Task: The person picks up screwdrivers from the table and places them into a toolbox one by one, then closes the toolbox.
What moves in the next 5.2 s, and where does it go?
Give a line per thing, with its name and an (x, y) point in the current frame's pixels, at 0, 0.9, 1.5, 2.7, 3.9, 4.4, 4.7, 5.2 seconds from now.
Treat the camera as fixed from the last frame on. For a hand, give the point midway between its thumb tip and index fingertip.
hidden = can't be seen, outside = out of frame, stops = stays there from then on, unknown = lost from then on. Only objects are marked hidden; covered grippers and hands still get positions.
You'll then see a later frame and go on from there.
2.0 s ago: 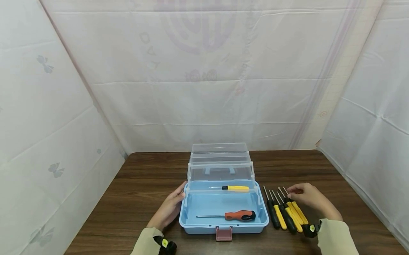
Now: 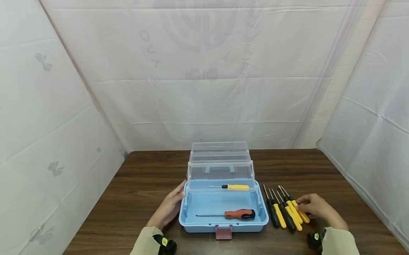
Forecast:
yellow-handled screwdriver with black collar: (295, 204) (296, 204) (295, 204) (293, 197) (280, 185) (272, 182) (267, 180) (256, 177)
right hand: (292, 207) (292, 207) (293, 207) (290, 200) (278, 190) (269, 187) (264, 184) (253, 180)

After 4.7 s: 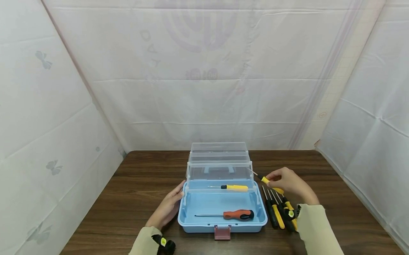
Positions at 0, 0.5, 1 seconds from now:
yellow-handled screwdriver with black collar: (266, 181) (255, 177) (247, 175)
right hand: (262, 185) (252, 181) (244, 178)

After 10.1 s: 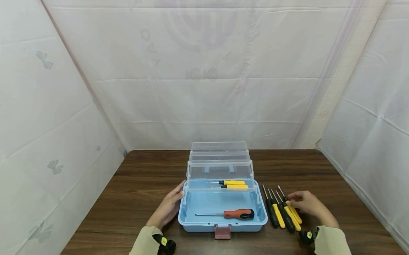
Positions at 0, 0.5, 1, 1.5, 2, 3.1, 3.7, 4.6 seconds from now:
yellow-handled flathead screwdriver: (289, 205) (289, 204) (290, 203) (290, 203) (290, 203) (287, 199) (282, 193) (272, 182)
right hand: (284, 202) (285, 205) (287, 206) (287, 206) (287, 206) (284, 202) (279, 196) (269, 186)

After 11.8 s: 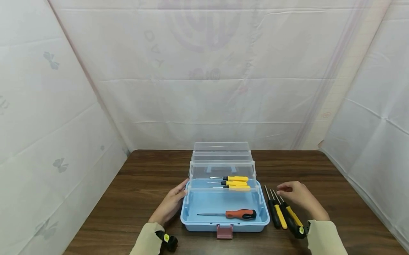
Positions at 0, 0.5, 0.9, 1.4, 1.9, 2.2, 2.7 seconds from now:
right hand: (273, 193) (280, 201) (283, 206) (285, 208) stops

